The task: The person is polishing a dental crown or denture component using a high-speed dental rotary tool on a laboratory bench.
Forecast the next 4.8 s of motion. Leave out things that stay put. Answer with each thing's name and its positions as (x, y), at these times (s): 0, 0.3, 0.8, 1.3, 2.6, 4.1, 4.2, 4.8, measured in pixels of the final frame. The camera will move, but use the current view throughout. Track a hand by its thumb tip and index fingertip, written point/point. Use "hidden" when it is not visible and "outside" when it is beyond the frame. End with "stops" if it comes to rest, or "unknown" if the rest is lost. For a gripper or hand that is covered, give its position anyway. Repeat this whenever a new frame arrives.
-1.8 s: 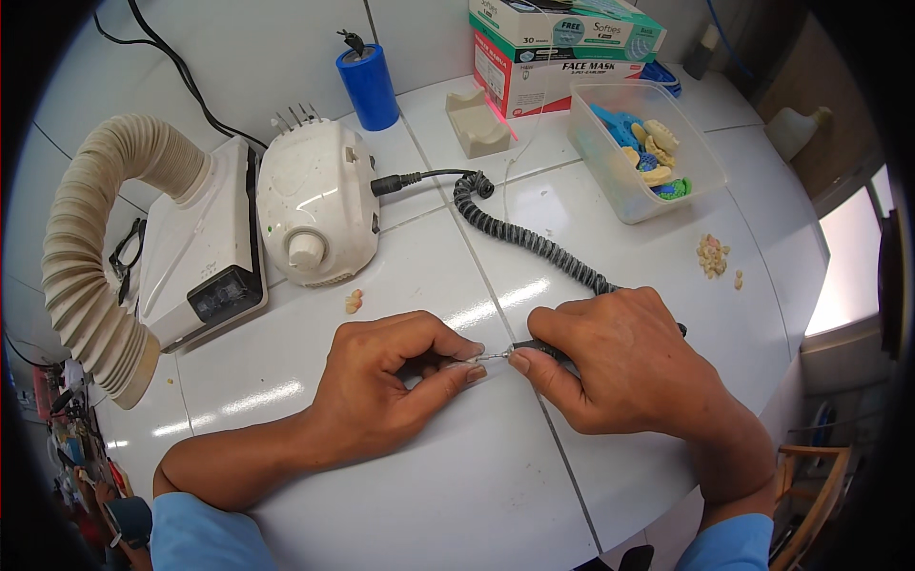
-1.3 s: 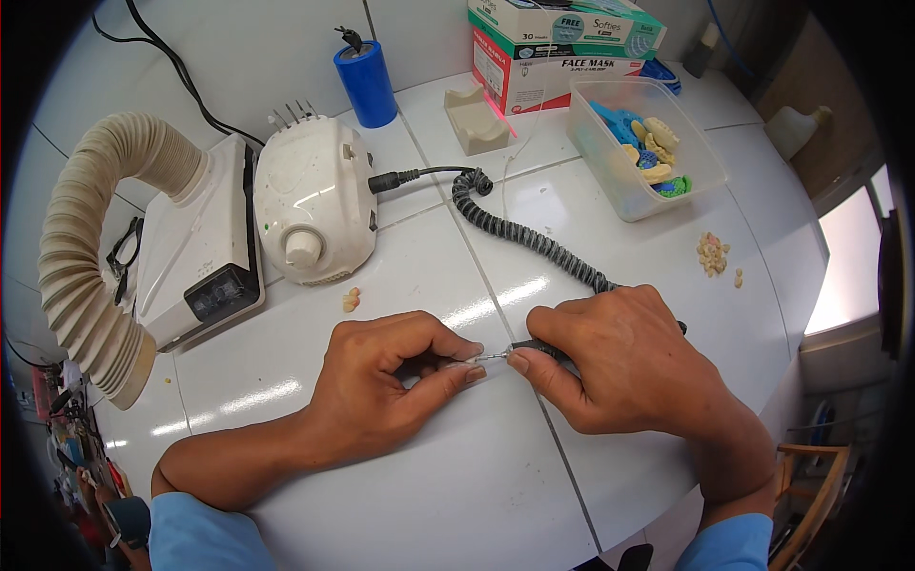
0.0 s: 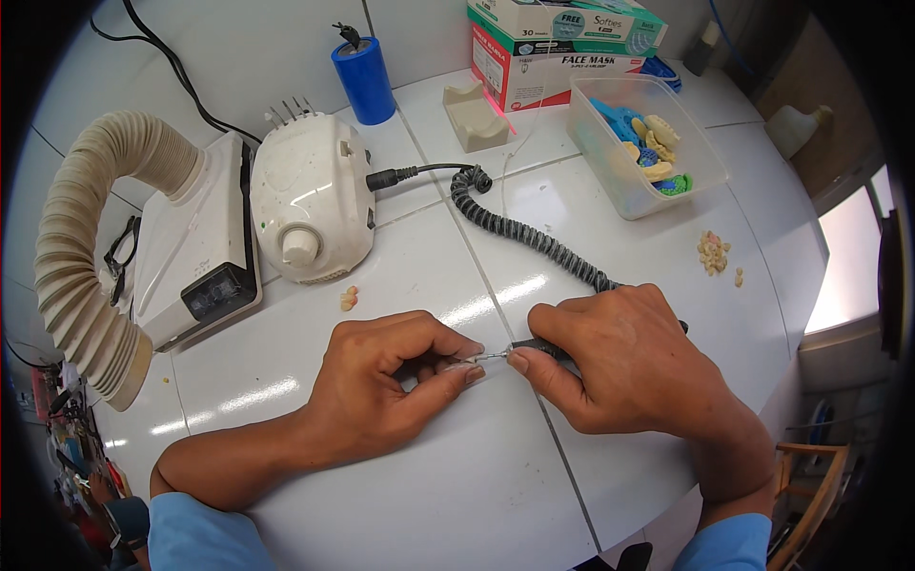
black rotary dental handpiece: hidden (544, 346) (556, 331) (556, 334) (554, 278) (544, 341) stops
small ivory dental crown: (470, 360) (470, 360) (466, 343) (465, 342) hidden (462, 348) (462, 351) (463, 356)
left hand: (466, 372)/(466, 356) (464, 372)/(464, 356) (457, 359)/(453, 331) (455, 349)/(457, 328) (435, 369)/(463, 359) (458, 366)/(442, 343) (448, 369)/(437, 347) (457, 371)/(448, 349)

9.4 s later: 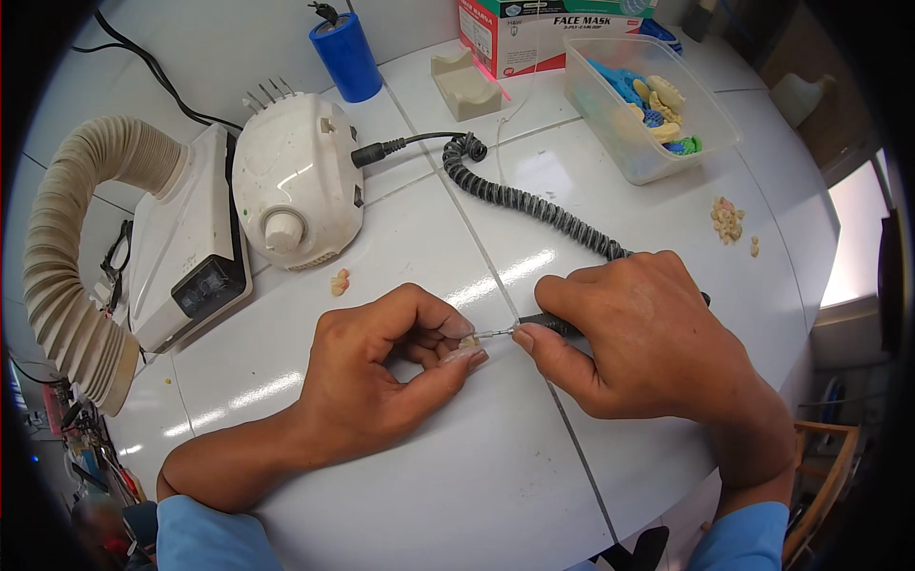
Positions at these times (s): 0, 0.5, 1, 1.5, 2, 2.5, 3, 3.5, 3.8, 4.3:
black rotary dental handpiece: (552, 324) (549, 329) (551, 329) (551, 330) (550, 328) (554, 322) (556, 319) (547, 325) (554, 314) (562, 251)
left hand: (471, 358)/(455, 334) (470, 362)/(454, 339) (469, 363)/(456, 340) (469, 364)/(457, 341) (472, 361)/(453, 343) (468, 354)/(452, 333) (462, 350)/(448, 329) (462, 359)/(452, 336) (460, 347)/(447, 328) (442, 339)/(470, 326)
right hand: (533, 339)/(576, 332) (532, 343)/(573, 333) (533, 343)/(574, 335) (532, 345)/(576, 337) (528, 344)/(570, 333) (537, 335)/(581, 334) (537, 328)/(580, 333) (526, 335)/(571, 337) (538, 321)/(582, 326) (551, 254)/(584, 274)

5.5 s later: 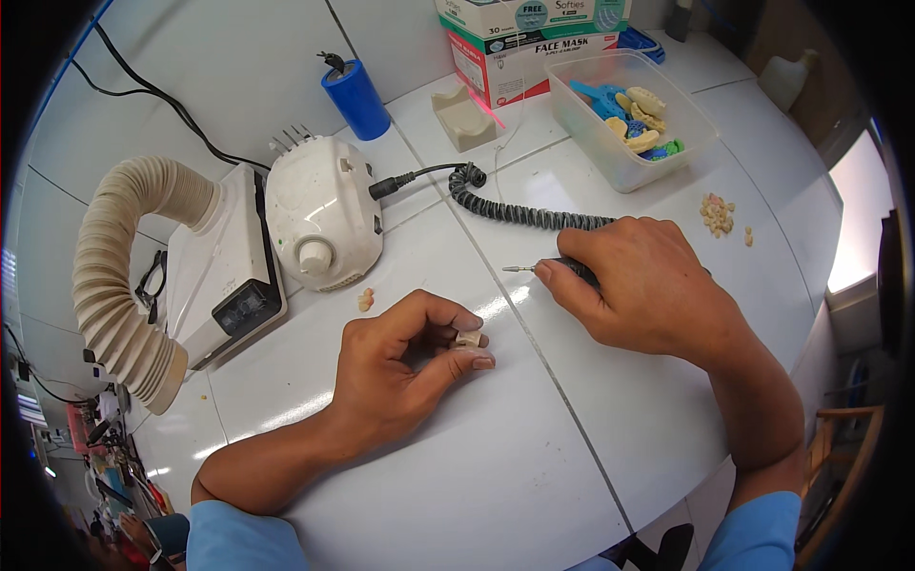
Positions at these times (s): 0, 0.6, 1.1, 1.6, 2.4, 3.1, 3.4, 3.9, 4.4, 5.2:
black rotary dental handpiece: (573, 267) (575, 267) (578, 269) (578, 301) (551, 327) (548, 331) (547, 330) (555, 319) stops
small ivory dental crown: (467, 338) (480, 337) (481, 340) (480, 340) (484, 350) (487, 354) (487, 355) (483, 344) (473, 331) (469, 323)
left hand: (468, 354)/(465, 327) (469, 350)/(468, 333) (472, 357)/(464, 345) (485, 363)/(482, 331) (492, 370)/(463, 340) (490, 372)/(472, 344) (491, 371)/(473, 343) (485, 361)/(478, 335) (462, 339)/(489, 320) (463, 336)/(475, 311)
right hand: (552, 270)/(586, 281) (554, 272)/(585, 281) (554, 272)/(589, 281) (549, 306)/(596, 318) (520, 343)/(571, 336) (517, 347)/(570, 338) (517, 347)/(573, 340) (522, 332)/(576, 334) stops

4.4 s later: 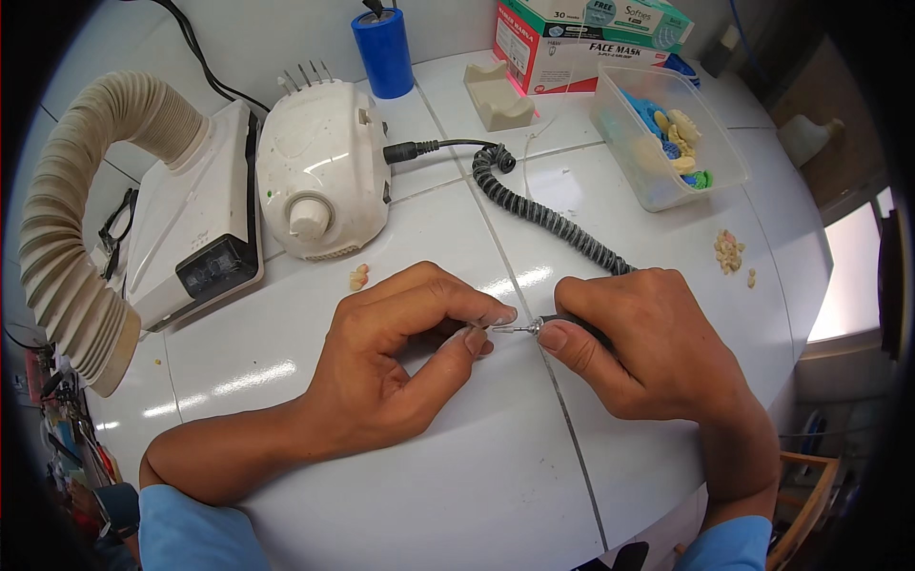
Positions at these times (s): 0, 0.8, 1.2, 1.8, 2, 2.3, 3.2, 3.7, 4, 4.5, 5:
left hand: (465, 336)/(500, 320) (466, 333)/(483, 307) (469, 336)/(488, 308) (473, 339)/(462, 318) (475, 342)/(459, 321) (479, 349)/(462, 330) (476, 354)/(465, 331) (469, 337)/(465, 318) (471, 332)/(473, 315) (461, 330)/(492, 325) (467, 332)/(498, 310)
right hand: (541, 333)/(590, 340) (537, 339)/(588, 343) (541, 335)/(591, 340) (542, 333)/(590, 340) (541, 334)/(590, 341) (540, 334)/(588, 339) (541, 330)/(589, 337) (544, 334)/(598, 345) (525, 367)/(590, 343) (527, 376)/(593, 346) (533, 371)/(588, 341)

